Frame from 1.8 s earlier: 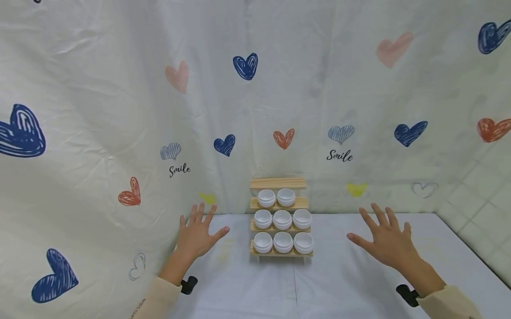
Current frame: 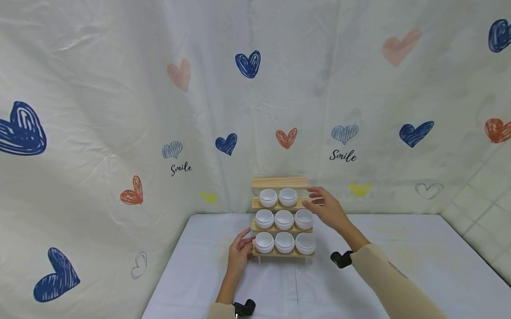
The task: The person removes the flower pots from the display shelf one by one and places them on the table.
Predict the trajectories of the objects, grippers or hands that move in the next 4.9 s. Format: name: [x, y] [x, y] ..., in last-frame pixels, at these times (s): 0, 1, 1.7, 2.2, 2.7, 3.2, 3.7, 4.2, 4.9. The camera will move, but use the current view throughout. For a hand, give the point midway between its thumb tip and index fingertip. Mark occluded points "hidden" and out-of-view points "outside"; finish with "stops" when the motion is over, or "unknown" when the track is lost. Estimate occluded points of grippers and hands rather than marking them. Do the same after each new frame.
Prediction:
small white flower pot: [287, 197] [287, 197] [288, 197] [287, 197] [288, 197] [290, 198] [292, 197] [295, 197] [307, 195]
right hand: [313, 196] [299, 194] [296, 194] [296, 195] [297, 196] [298, 196] [300, 196] [302, 195] [315, 195]

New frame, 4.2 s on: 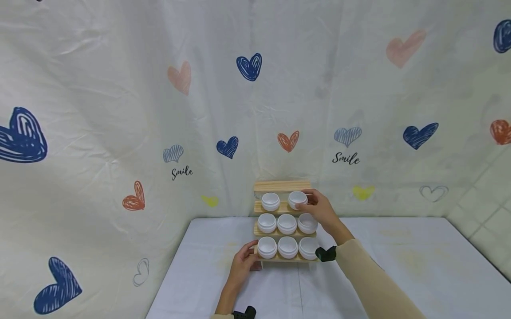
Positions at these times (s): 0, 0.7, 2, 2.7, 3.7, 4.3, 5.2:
small white flower pot: [298, 200] [310, 199] [331, 214] [332, 216] [334, 221] [335, 229] [335, 231]
right hand: [305, 198] [319, 198] [340, 213] [341, 214] [342, 220] [343, 229] [344, 231]

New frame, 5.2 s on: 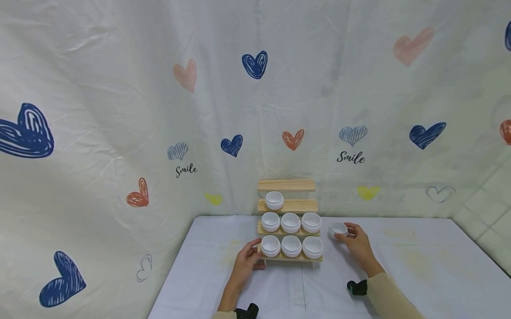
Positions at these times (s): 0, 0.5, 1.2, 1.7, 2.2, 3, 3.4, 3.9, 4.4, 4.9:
right hand: [348, 230] [347, 230] [347, 229] [347, 229] [348, 229] [356, 232] [360, 227] [342, 206] [323, 203] [308, 201]

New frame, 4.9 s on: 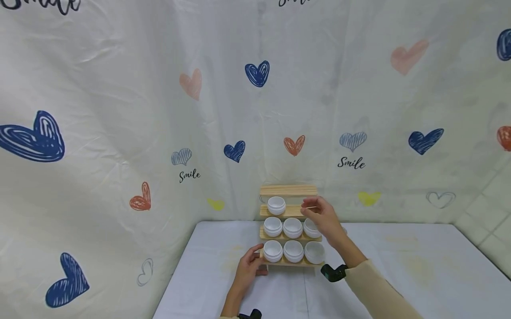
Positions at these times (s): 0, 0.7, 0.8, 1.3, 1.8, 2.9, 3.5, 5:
small white flower pot: [276, 206] [276, 206] [276, 206] [276, 205] [276, 204] [276, 205] [277, 205] [291, 207]
right hand: [310, 205] [293, 204] [292, 204] [289, 203] [286, 203] [283, 203] [284, 204] [297, 205]

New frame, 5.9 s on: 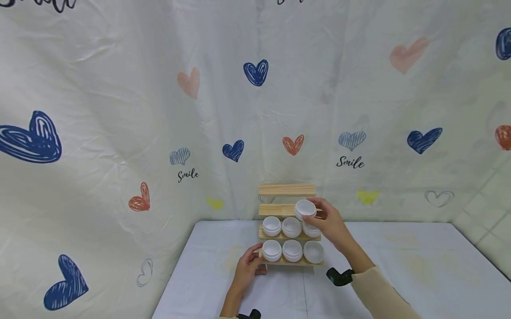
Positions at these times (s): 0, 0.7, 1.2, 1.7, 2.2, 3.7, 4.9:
small white flower pot: [305, 210] [318, 209] [330, 210] [336, 213] [343, 217] [349, 230] [360, 232]
right hand: [312, 208] [326, 207] [337, 208] [343, 212] [349, 215] [356, 229] [369, 231]

